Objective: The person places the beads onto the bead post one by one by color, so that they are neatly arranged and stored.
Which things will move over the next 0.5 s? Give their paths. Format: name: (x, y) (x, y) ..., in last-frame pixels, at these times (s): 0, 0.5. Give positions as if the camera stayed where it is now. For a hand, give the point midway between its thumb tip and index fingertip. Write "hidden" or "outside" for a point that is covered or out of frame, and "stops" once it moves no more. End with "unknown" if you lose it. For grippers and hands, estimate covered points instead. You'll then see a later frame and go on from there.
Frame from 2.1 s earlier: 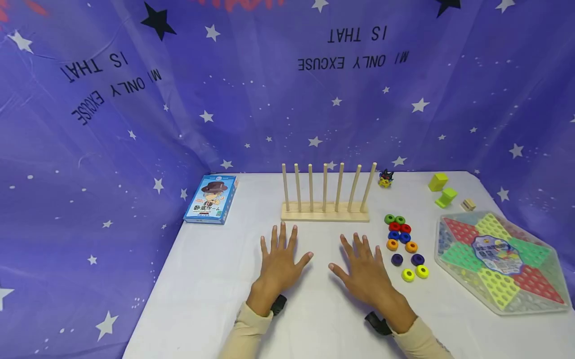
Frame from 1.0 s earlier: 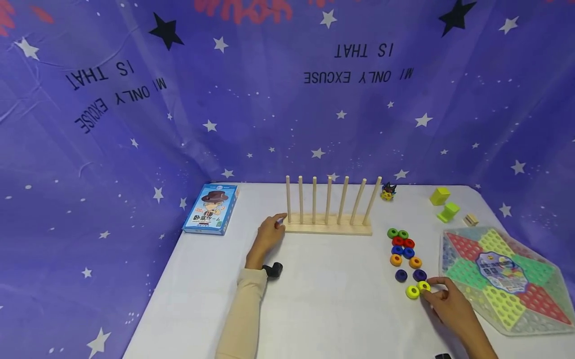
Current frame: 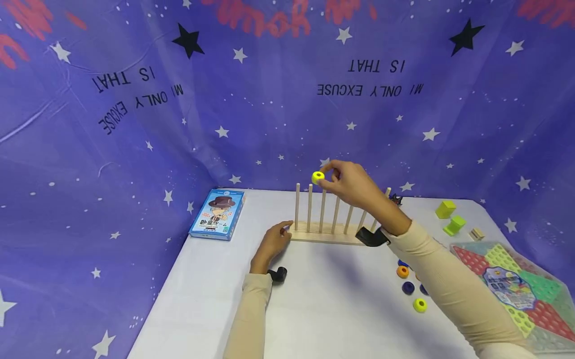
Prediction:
yellow bead: (318, 177) (298, 180)
right hand: (319, 180) (298, 181)

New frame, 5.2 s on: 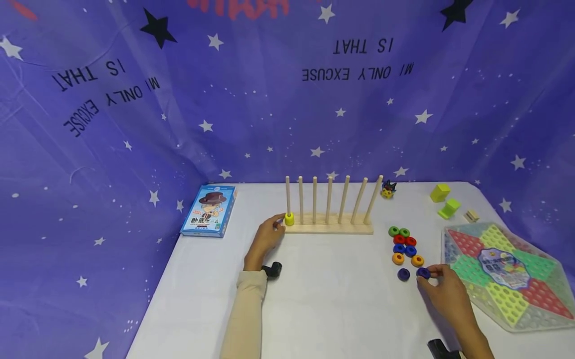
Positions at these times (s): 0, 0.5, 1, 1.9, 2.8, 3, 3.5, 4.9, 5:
dark purple bead: (423, 273) (404, 221) (315, 173) (302, 221) stops
dark purple bead: (403, 274) (403, 274) hidden hidden (403, 273) (403, 274) (401, 268) (301, 173) (301, 174)
right hand: (425, 276) (403, 222) (314, 176) (308, 170) (408, 268) (404, 272) (400, 267) (298, 175) (298, 174)

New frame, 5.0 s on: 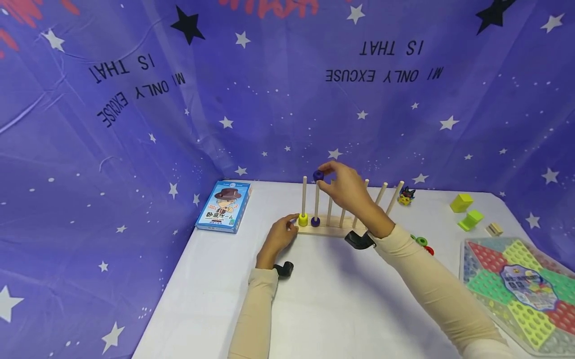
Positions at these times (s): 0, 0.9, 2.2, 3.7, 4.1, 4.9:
dark purple bead: (318, 176) (316, 218) stops
orange bead: (435, 270) (435, 270) (409, 215) (329, 224) stops
right hand: (317, 175) (443, 237) (408, 215) (385, 187) (429, 239) (409, 269)

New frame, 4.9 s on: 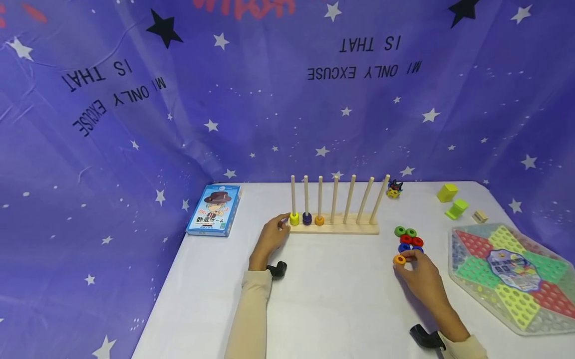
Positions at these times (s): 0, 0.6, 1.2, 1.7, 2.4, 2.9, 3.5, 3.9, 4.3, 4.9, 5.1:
orange bead: (399, 260) (389, 220) (329, 173) (321, 180) (319, 217) stops
blue bead: (417, 249) (417, 249) (417, 249) (417, 249) (417, 249) (417, 252) (418, 247) (404, 200) (349, 173) (335, 181) (331, 221)
right hand: (399, 261) (388, 220) (327, 175) (320, 175) (419, 211) (419, 252) (417, 247) (402, 199) (348, 174) (336, 173) (348, 172)

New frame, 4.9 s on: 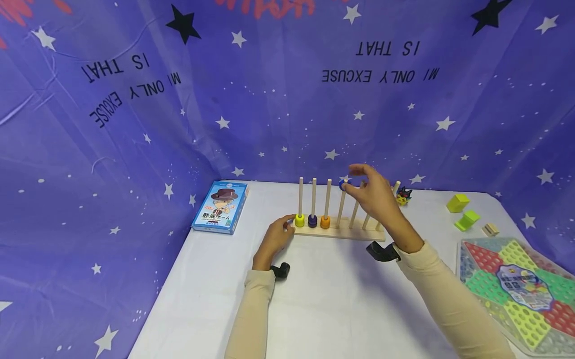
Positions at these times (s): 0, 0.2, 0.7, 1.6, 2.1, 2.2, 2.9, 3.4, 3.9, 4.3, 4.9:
blue bead: (344, 184) (338, 225) stops
blue bead: (410, 258) (410, 258) (410, 258) (410, 257) (403, 203) (390, 187) (347, 178) (340, 221) stops
red bead: (425, 252) (425, 252) (425, 252) (425, 252) (425, 252) (425, 252) (425, 252) (425, 252) (426, 250) (425, 253) (429, 212)
right hand: (347, 177) (359, 177) (428, 220) (410, 255) (402, 204) (389, 189) (346, 179) (390, 184) (428, 249) (424, 254) (424, 210)

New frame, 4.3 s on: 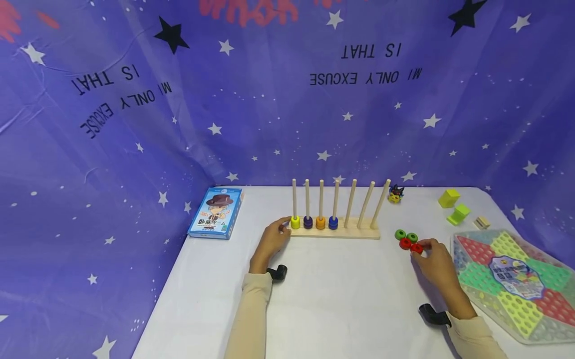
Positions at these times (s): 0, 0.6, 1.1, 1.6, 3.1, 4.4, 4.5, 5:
red bead: (417, 248) (414, 205) (359, 174) (343, 218) stops
red bead: (405, 243) (405, 243) (405, 243) (405, 243) (404, 244) (355, 177) (355, 178) (346, 220)
right hand: (417, 250) (413, 205) (362, 177) (359, 176) (406, 241) (355, 179) (355, 179) (400, 184)

